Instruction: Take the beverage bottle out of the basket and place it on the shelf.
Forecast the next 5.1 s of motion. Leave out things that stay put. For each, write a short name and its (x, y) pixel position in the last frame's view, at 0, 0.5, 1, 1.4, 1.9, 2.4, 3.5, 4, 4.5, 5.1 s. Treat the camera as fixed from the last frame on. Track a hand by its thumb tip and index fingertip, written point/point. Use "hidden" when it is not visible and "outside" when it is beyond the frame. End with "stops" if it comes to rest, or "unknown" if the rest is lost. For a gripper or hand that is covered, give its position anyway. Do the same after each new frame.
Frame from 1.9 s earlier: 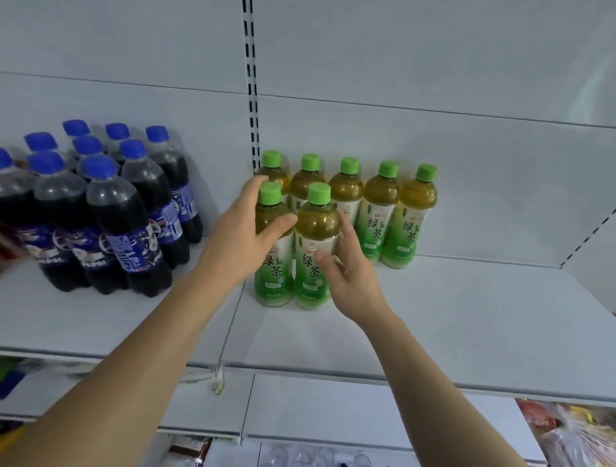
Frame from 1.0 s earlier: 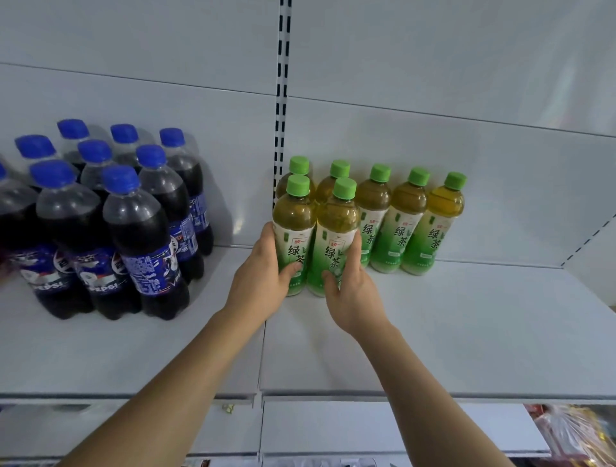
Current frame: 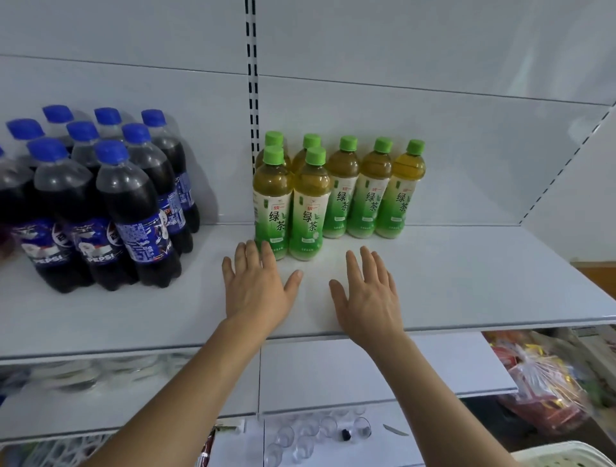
green tea bottle: hidden hidden outside outside outside outside outside outside (612, 421) (421, 305)
green tea bottle: hidden hidden outside outside outside outside outside outside outside (486, 310)
left hand: (297, 270)/(263, 242) (496, 367)/(457, 312) outside/(611, 441) outside outside outside outside outside outside (476, 226)/(438, 231)
right hand: (335, 281)/(354, 259) (511, 389)/(541, 357) outside outside outside outside outside outside outside (498, 283)/(500, 253)

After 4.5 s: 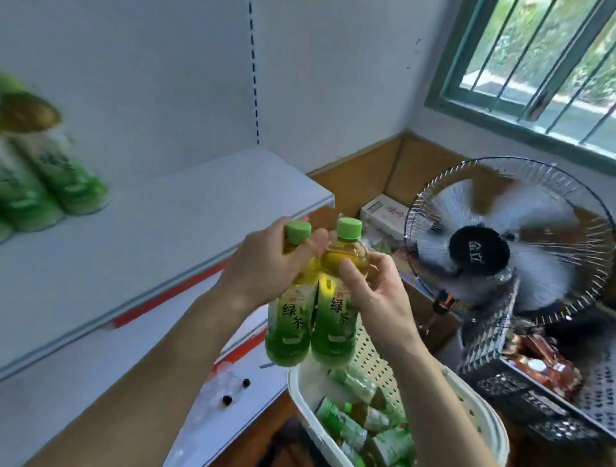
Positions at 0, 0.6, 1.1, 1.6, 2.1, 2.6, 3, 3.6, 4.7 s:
green tea bottle: (293, 299) outside outside outside outside outside outside outside hidden
green tea bottle: (340, 292) (11, 293) outside outside outside outside outside outside hidden
left hand: (328, 233)/(307, 238) outside outside outside outside outside outside outside (353, 352)/(346, 297)
right hand: (341, 263)/(350, 258) outside/(41, 202) outside outside/(5, 155) (36, 269)/(45, 186) (40, 244)/(50, 170) (36, 242)/(50, 171) (35, 242)/(73, 191) (372, 361)/(410, 327)

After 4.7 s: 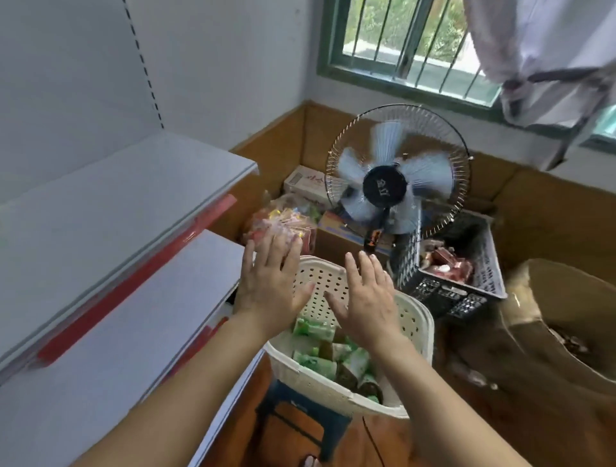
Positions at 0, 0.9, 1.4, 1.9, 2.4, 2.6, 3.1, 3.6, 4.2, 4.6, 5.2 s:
green tea bottle: (317, 366) (317, 366) (317, 366) (323, 372) (325, 371) (321, 362) (336, 310) (349, 274) (342, 242) (280, 243) outside
green tea bottle: (352, 369) (352, 369) (352, 369) (356, 363) (355, 362) (352, 360) (355, 321) (375, 284) (374, 253) (321, 244) (76, 336)
left hand: (312, 284)/(295, 245) (332, 332)/(327, 310) (325, 358)/(319, 343) (307, 375)/(316, 364) (315, 376)/(316, 368) (310, 370)/(311, 360) (334, 331)/(327, 317) (357, 272)/(345, 275) (350, 233)/(345, 230) (282, 222)/(271, 204) (28, 309)/outside
right hand: (328, 288)/(351, 256) (352, 345)/(368, 324) (345, 374)/(353, 348) (350, 380)/(340, 360) (356, 378)/(340, 360) (345, 381)/(341, 351) (365, 309)/(361, 321) (391, 262)/(376, 270) (401, 216)/(376, 226) (334, 204)/(317, 214) (53, 277)/(82, 236)

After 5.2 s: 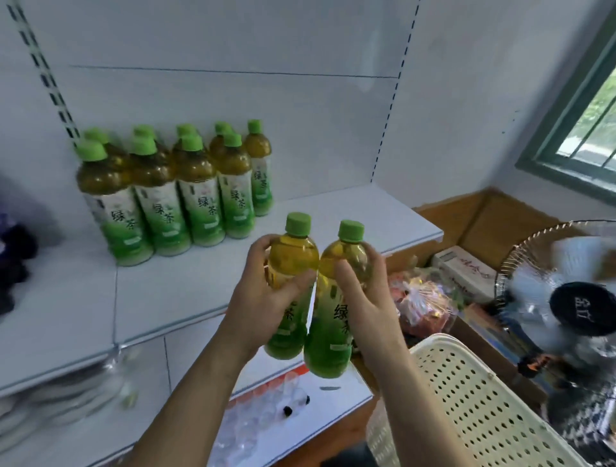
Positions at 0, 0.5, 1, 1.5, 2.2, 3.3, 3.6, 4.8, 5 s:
green tea bottle: (290, 287) (175, 249) (113, 226) (107, 232) (108, 225) (120, 251) (120, 251) hidden hidden
green tea bottle: (338, 299) (237, 243) (177, 225) (166, 222) (169, 218) (156, 221) (156, 221) hidden hidden
left hand: (315, 272)/(292, 241) (210, 235)/(171, 204) (146, 222)/(94, 193) (142, 280)/(110, 236) (139, 269)/(110, 235) (250, 315)/(212, 295) (380, 349)/(348, 317) (448, 461)/(445, 425) outside/(442, 436)
right hand: (336, 259)/(350, 241) (236, 216)/(245, 186) (172, 210)/(178, 181) (161, 257)/(195, 205) (167, 270)/(198, 215) (292, 317)/(313, 286) (400, 353)/(421, 327) outside outside

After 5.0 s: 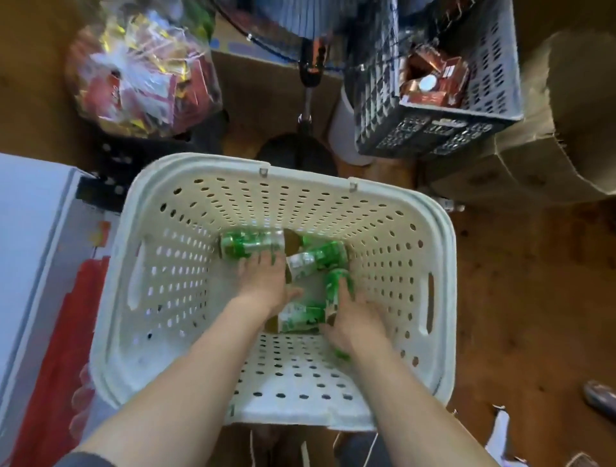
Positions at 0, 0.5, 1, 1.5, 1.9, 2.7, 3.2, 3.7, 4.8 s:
green tea bottle: (313, 260) (314, 259) (299, 260) (284, 265) (275, 258) (282, 257) (185, 272) hidden hidden
green tea bottle: (337, 303) (337, 275) (335, 267) (319, 268) (326, 262) (312, 259) (255, 343) hidden hidden
left hand: (302, 289)/(281, 249) (291, 289)/(287, 261) (296, 284)/(281, 255) (290, 274)/(291, 254) (273, 259)/(261, 220) (292, 252)/(275, 223) (203, 198)/(191, 161) unknown
right hand: (326, 327)/(345, 277) (333, 280)/(346, 259) (329, 267)/(337, 253) (317, 277)/(320, 262) (322, 262)/(338, 247) (310, 249)/(310, 237) (268, 178)/(258, 149) unknown

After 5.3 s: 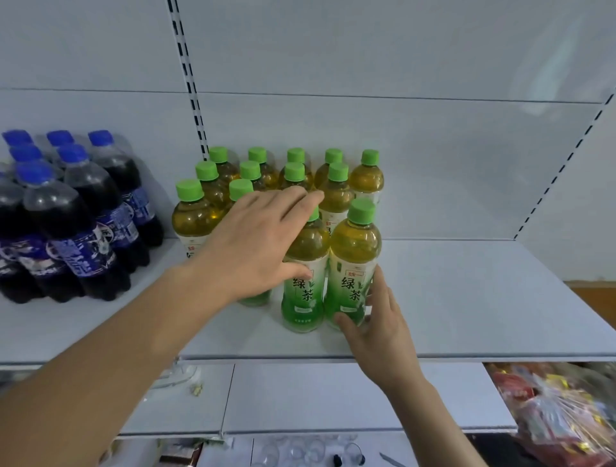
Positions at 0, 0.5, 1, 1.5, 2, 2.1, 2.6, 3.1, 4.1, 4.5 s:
green tea bottle: (305, 272) (282, 241) (272, 242) (272, 242) hidden hidden hidden hidden hidden hidden
green tea bottle: (352, 265) (310, 229) (303, 223) (303, 223) hidden hidden hidden hidden hidden hidden
left hand: (315, 278)/(314, 190) (298, 254)/(297, 179) (307, 250)/(307, 166) (397, 283)/(394, 219) outside outside outside outside outside outside
right hand: (336, 320)/(369, 265) (326, 293)/(365, 242) (323, 293)/(364, 246) (397, 328)/(437, 300) outside outside outside outside outside outside

